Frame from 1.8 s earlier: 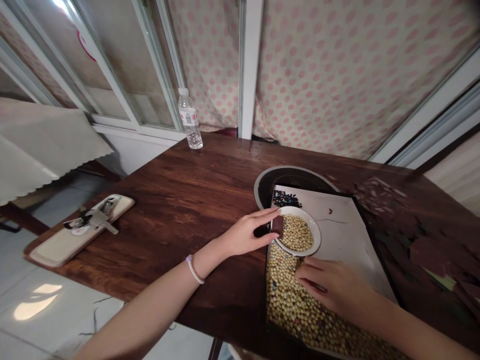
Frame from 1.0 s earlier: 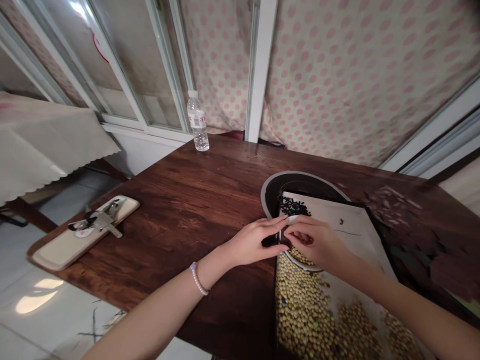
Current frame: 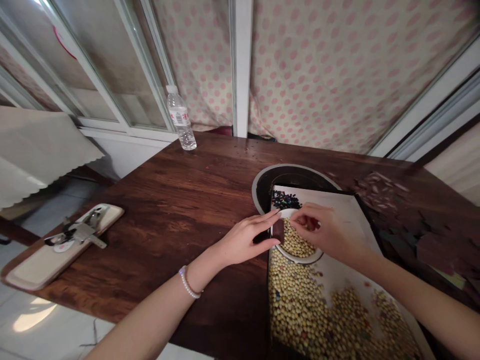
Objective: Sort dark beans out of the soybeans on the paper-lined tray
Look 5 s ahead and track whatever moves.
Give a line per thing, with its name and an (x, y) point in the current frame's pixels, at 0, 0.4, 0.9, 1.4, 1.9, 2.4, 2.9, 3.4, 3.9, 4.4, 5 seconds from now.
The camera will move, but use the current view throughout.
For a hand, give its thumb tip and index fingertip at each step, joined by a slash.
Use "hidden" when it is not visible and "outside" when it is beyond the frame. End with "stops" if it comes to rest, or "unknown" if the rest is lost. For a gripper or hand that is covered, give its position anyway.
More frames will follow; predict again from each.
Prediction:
right hand: (295, 225)/(292, 228) (319, 277)/(315, 282) (315, 284)/(313, 292) (315, 286)/(313, 295) (313, 287)/(316, 298) (285, 230)/(285, 236) (285, 226)/(284, 231) (281, 234)/(282, 240) (281, 236)/(281, 241) (283, 235)/(283, 241) (309, 282)/(313, 294)

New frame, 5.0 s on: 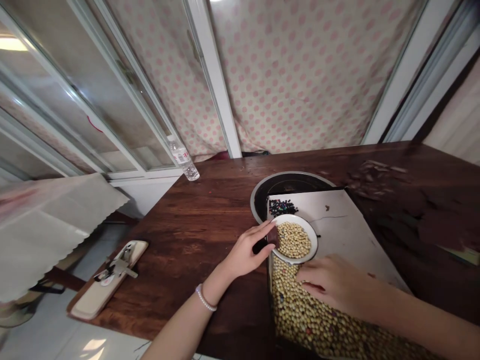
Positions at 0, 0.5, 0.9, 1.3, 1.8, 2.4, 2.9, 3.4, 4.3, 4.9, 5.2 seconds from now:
small white bowl of soybeans: (294, 240) (294, 240) (294, 240) (294, 240) (294, 240) (294, 240) (294, 240) (294, 240) (326, 275) stops
small brown sandpaper piece: (272, 236) (273, 236) (270, 238) (270, 238) (271, 237) (273, 237) (273, 236) (276, 239) (299, 268) (287, 250) (283, 251)
left hand: (274, 246)/(279, 223) (275, 248)/(279, 223) (274, 249)/(278, 223) (275, 250)/(278, 223) (276, 250)/(279, 223) (275, 249)/(278, 223) (274, 247)/(278, 222) (277, 252)/(281, 224) (302, 285)/(307, 248) (293, 268)/(297, 249) (290, 262)/(288, 251)
right hand: (311, 281)/(315, 291) (306, 283)/(307, 296) (275, 233)/(274, 239) (278, 237)/(279, 243) (280, 237)/(281, 244) (296, 229)/(294, 231) (324, 267)/(321, 269) (323, 254)/(322, 256) (328, 264)/(323, 265) (328, 258)/(326, 259) (327, 254)/(322, 252)

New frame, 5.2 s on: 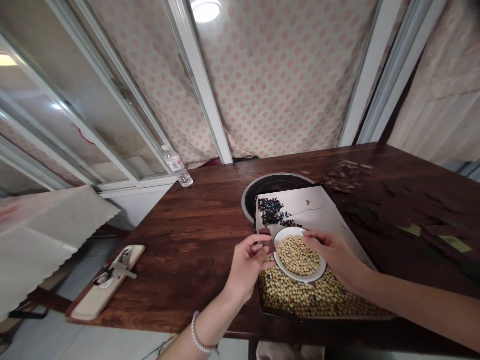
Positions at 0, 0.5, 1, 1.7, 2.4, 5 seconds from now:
small white bowl of soybeans: (299, 255) hidden hidden (290, 213) (299, 232) (304, 228)
small brown sandpaper piece: (266, 239) (261, 209) (262, 210) (264, 202) (270, 217) (285, 213)
left hand: (272, 247)/(270, 239) (272, 219)/(266, 216) (271, 219)/(268, 216) (273, 208)/(270, 207) (277, 226)/(274, 223) (283, 222)/(290, 222)

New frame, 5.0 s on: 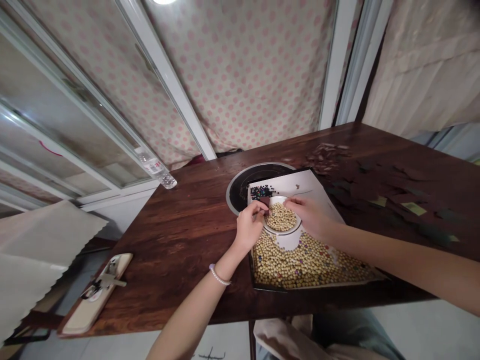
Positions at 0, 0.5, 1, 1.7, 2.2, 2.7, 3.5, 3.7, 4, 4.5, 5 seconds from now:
small white bowl of soybeans: (281, 216) (285, 224) (282, 216) (277, 194) (294, 210) (283, 208) (281, 216) stops
small brown sandpaper piece: (264, 204) (258, 203) (255, 195) (253, 179) (268, 194) (260, 190) (237, 194) (234, 202) (240, 211) (245, 216) (241, 215)
left hand: (262, 212)/(269, 211) (259, 217)/(264, 219) (260, 206)/(262, 206) (258, 190)/(259, 188) (272, 204)/(274, 203) (260, 201)/(264, 200) (238, 205)/(244, 207) (235, 212)/(241, 214) (240, 219)/(246, 222) (242, 224)/(249, 227) (242, 223)/(248, 225)
right hand: (283, 205)/(283, 207) (285, 213)/(285, 216) (281, 193)/(279, 195) (276, 177)/(273, 178) (293, 191)/(290, 192) (283, 188)/(281, 193) (257, 251)/(255, 253) (257, 244)/(253, 245) (264, 260)/(261, 264) (272, 261)/(257, 255) (286, 200)/(284, 198)

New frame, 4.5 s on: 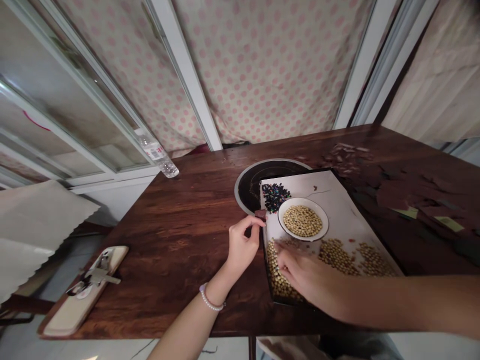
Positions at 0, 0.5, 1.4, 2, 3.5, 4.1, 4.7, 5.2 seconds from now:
small white bowl of soybeans: (303, 219) (301, 220) (288, 234) (295, 229) stops
small brown sandpaper piece: (260, 215) (256, 213) (252, 212) (253, 232) (291, 206) (268, 196) (273, 201) (281, 204)
left hand: (256, 224)/(265, 228) (257, 223)/(263, 226) (256, 220)/(260, 222) (266, 240)/(264, 242) (298, 216)/(295, 200) (275, 202)/(273, 203) (277, 206)/(278, 218) (284, 211)/(284, 221)
right hand: (288, 267)/(272, 259) (309, 201)/(306, 199) (280, 210)/(277, 209) (364, 212)/(358, 213) (306, 207)/(302, 207) (325, 232)/(324, 237) (323, 241)/(325, 245) (320, 224)/(319, 226)

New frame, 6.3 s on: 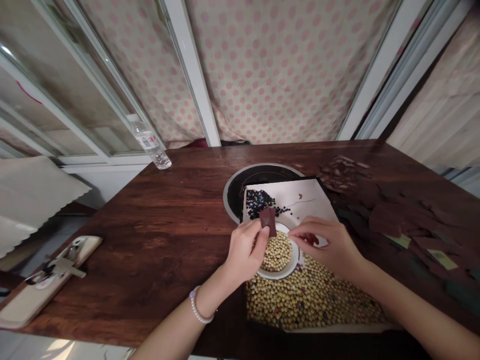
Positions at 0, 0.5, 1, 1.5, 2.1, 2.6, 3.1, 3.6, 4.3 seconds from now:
small brown sandpaper piece: (268, 222) (262, 215) (284, 237) (289, 243) (291, 243) (289, 244) (260, 217) (260, 216) (294, 248)
left hand: (268, 229)/(265, 244) (263, 225)/(257, 241) (281, 247)/(270, 258) (288, 258)/(280, 269) (287, 256)/(279, 267) (288, 260)/(281, 271) (262, 226)/(257, 244) (262, 224)/(257, 242) (289, 262)/(282, 275)
right hand: (296, 238)/(289, 238) (307, 257)/(304, 262) (303, 248)/(300, 246) (299, 250)/(293, 251) (300, 251)/(292, 250) (301, 252)/(293, 250) (296, 239)/(290, 238) (317, 255)/(315, 260) (300, 255)/(292, 256)

